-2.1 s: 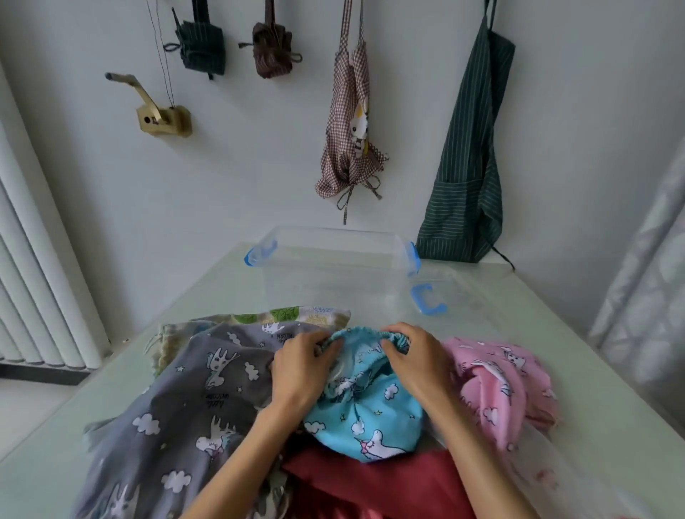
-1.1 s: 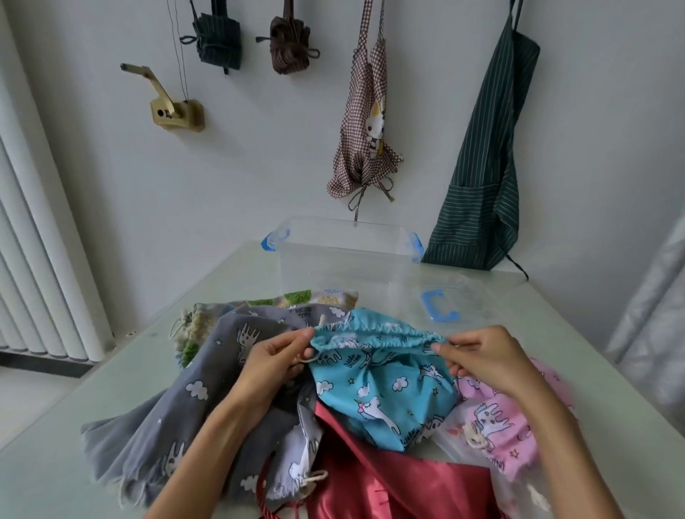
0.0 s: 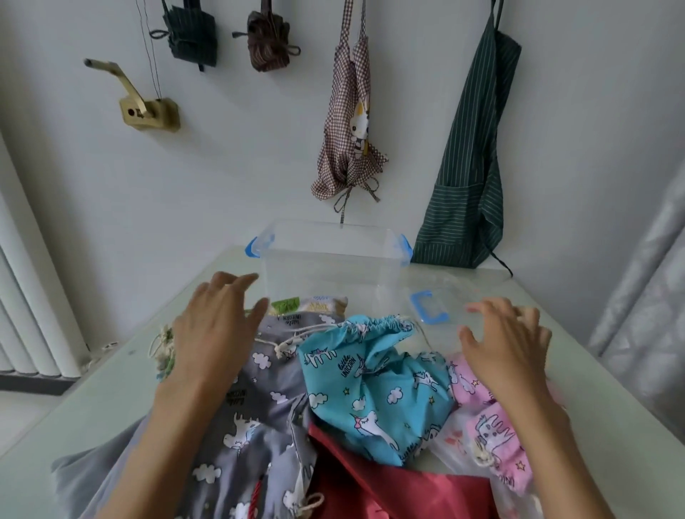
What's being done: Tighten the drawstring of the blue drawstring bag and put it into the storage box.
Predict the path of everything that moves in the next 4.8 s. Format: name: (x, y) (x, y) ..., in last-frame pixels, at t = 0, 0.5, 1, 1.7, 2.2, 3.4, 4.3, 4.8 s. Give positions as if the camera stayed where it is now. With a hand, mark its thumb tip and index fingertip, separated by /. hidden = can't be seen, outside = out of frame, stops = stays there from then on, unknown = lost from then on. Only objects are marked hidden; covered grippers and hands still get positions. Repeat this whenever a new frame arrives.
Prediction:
blue unicorn-print drawstring bag: (375, 390) (372, 389) (375, 389) (376, 392) (375, 395) (394, 421) (379, 399) (377, 402)
left hand: (269, 291)/(258, 267) (327, 335)/(323, 326) (330, 320)/(307, 345) (325, 299)/(314, 322) (348, 291)/(356, 307) (433, 388)/(398, 400) (376, 303)/(389, 331) (373, 320)/(378, 346)
right hand: (460, 320)/(464, 301) (402, 349)/(407, 349) (431, 312)/(435, 321) (423, 329)/(423, 313) (369, 336)/(375, 338) (424, 271)/(432, 310) (444, 276)/(452, 290) (378, 338)/(374, 326)

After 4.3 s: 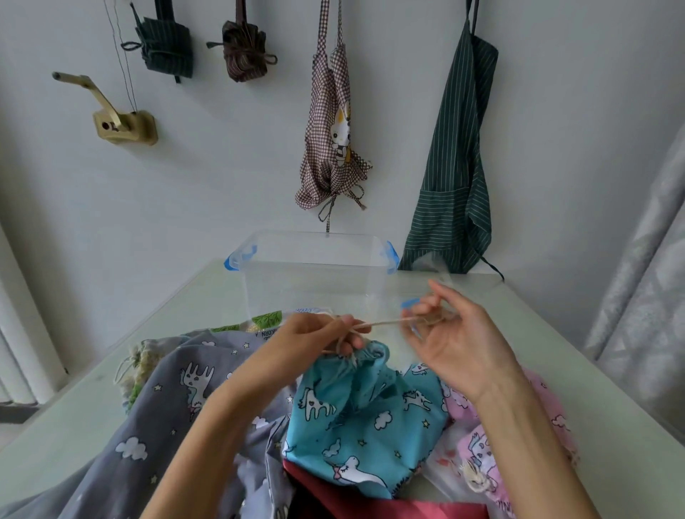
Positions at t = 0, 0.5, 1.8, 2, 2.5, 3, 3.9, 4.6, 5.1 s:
blue unicorn-print drawstring bag: (364, 419) (361, 424) (358, 423) (358, 425) (359, 419) (359, 418) (363, 407) (350, 416) (359, 427)
left hand: (356, 315)/(371, 345) (354, 333)/(358, 362) (352, 323)/(347, 316) (353, 332)/(357, 320) (342, 306)/(343, 321) (327, 303)/(329, 316) (329, 292)/(339, 301) (309, 279)/(329, 289) (354, 326)/(368, 340)
right hand: (427, 283)/(437, 297) (359, 353)/(356, 340) (342, 331)/(331, 333) (352, 340)/(342, 341) (363, 317)/(354, 322) (421, 313)/(450, 332) (398, 319)/(393, 311) (328, 335)/(341, 344) (363, 364)/(378, 397)

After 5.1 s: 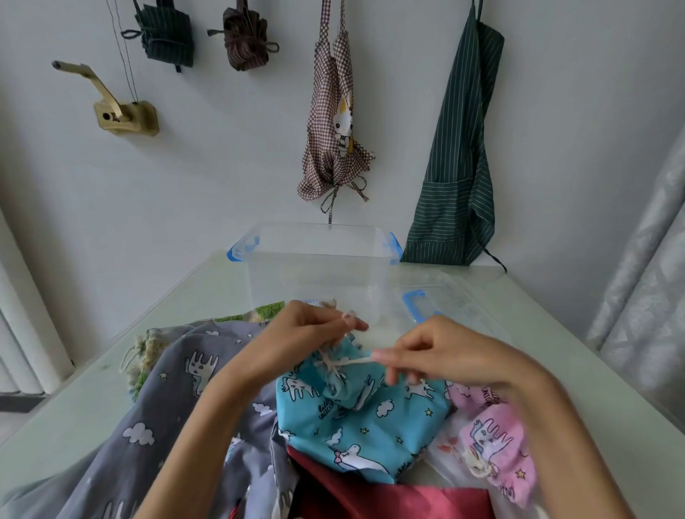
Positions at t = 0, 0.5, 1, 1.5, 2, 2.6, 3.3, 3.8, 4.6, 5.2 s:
left hand: (357, 316)/(371, 330) (390, 340)/(412, 373) (372, 330)/(389, 366) (351, 314)/(371, 328) (355, 319)/(364, 312) (372, 333)/(382, 331) (362, 329)/(367, 344) (378, 347)/(391, 359) (354, 338)/(359, 339) (353, 311)/(348, 302)
right hand: (366, 353)/(381, 385) (386, 295)/(370, 288) (374, 359)/(365, 342) (395, 331)/(393, 336) (388, 341)/(381, 365) (384, 350)/(379, 338) (369, 298)/(368, 299) (352, 271)/(336, 250) (359, 346)/(351, 345) (355, 316)/(349, 314)

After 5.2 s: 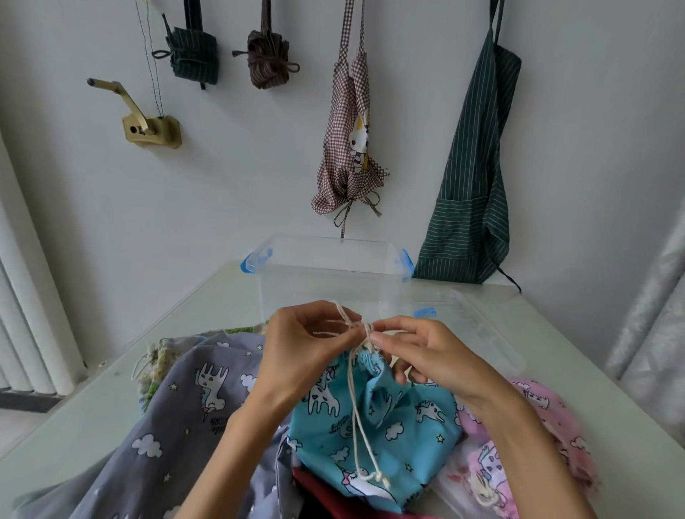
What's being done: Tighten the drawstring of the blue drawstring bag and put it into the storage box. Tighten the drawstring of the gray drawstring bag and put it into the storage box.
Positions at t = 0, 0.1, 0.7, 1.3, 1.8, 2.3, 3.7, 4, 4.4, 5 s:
blue unicorn-print drawstring bag: (375, 428) (374, 430) (373, 430) (369, 425) (366, 428) (371, 440) (349, 294) stops
gray unicorn-print drawstring bag: (203, 426) (203, 426) (203, 426) (203, 426) (203, 426) (203, 426) (203, 426) (203, 426) (230, 450) (309, 378)
left hand: (364, 330)/(360, 320) (365, 329)/(360, 322) (362, 332)/(364, 318) (330, 319)/(332, 324) (342, 340)/(318, 345) (382, 463)/(362, 392) (329, 264)/(311, 278) (324, 261)/(326, 263) (279, 405)/(247, 349) (322, 327)/(312, 292)
right hand: (367, 335)/(361, 332) (365, 337)/(358, 334) (362, 332)/(359, 328) (374, 331)/(374, 332) (362, 361)/(368, 369) (410, 453)/(394, 407) (371, 260)/(367, 276) (380, 270)/(373, 273) (342, 350)/(365, 362) (389, 311)/(410, 290)

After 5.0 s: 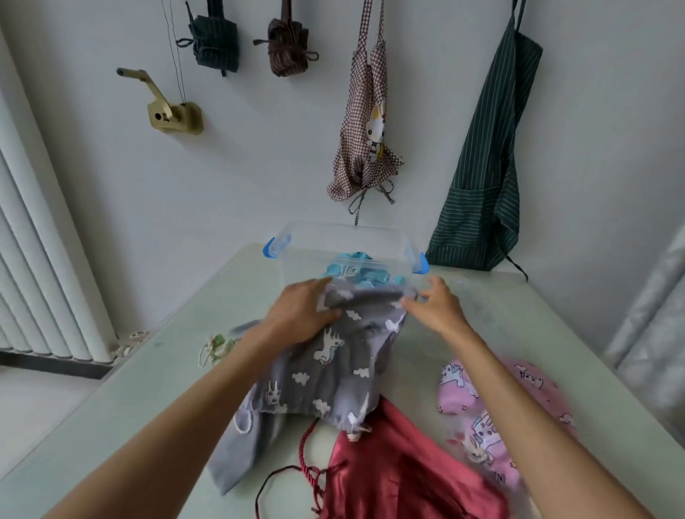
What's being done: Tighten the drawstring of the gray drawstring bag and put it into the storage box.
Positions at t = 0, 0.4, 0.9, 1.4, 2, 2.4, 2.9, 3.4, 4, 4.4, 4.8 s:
gray unicorn-print drawstring bag: (332, 355) (332, 358) (355, 338) (356, 348) (387, 336) (405, 363) (397, 377) (396, 389) (390, 369) (381, 381) (375, 375)
left hand: (340, 311)/(331, 278) (287, 415)/(310, 388) (333, 330)/(324, 349) (300, 375)/(297, 357) (311, 354)/(325, 342) (312, 310)/(328, 368) (414, 471)/(405, 495) (382, 450)/(403, 460) (228, 341)/(237, 342) (300, 370)/(307, 346) (351, 412)/(337, 407)
right hand: (401, 298)/(421, 278) (369, 418)/(336, 392) (402, 346)/(406, 350) (411, 374)/(408, 359) (485, 306)/(478, 299) (509, 319)/(506, 317) (475, 310)/(471, 304) (499, 338)/(500, 339) (590, 367)/(568, 362) (517, 371)/(503, 338) (421, 411)/(422, 405)

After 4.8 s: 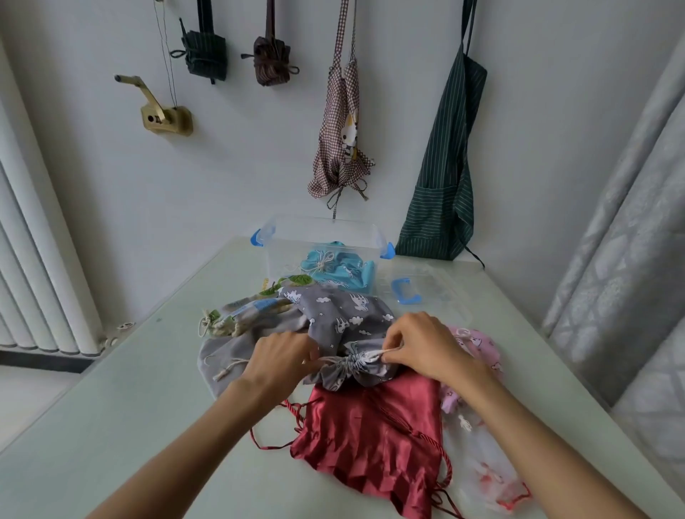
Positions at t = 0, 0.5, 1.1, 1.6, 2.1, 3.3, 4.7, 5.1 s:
gray unicorn-print drawstring bag: (345, 332) (348, 328) (345, 334) (345, 317) (347, 336) (347, 339) (344, 333) (343, 331)
left hand: (326, 360)/(315, 359) (296, 333)/(294, 340) (335, 335)/(329, 358) (315, 266)/(313, 268) (361, 306)/(368, 321) (356, 297)/(360, 319) (350, 296)/(353, 310) (347, 308)/(353, 298)
right hand: (379, 355)/(381, 351) (403, 327)/(399, 327) (369, 349)/(370, 355) (371, 310)/(371, 315) (372, 290)/(383, 320) (382, 272)/(385, 281) (362, 304)/(362, 302) (354, 303)/(346, 302)

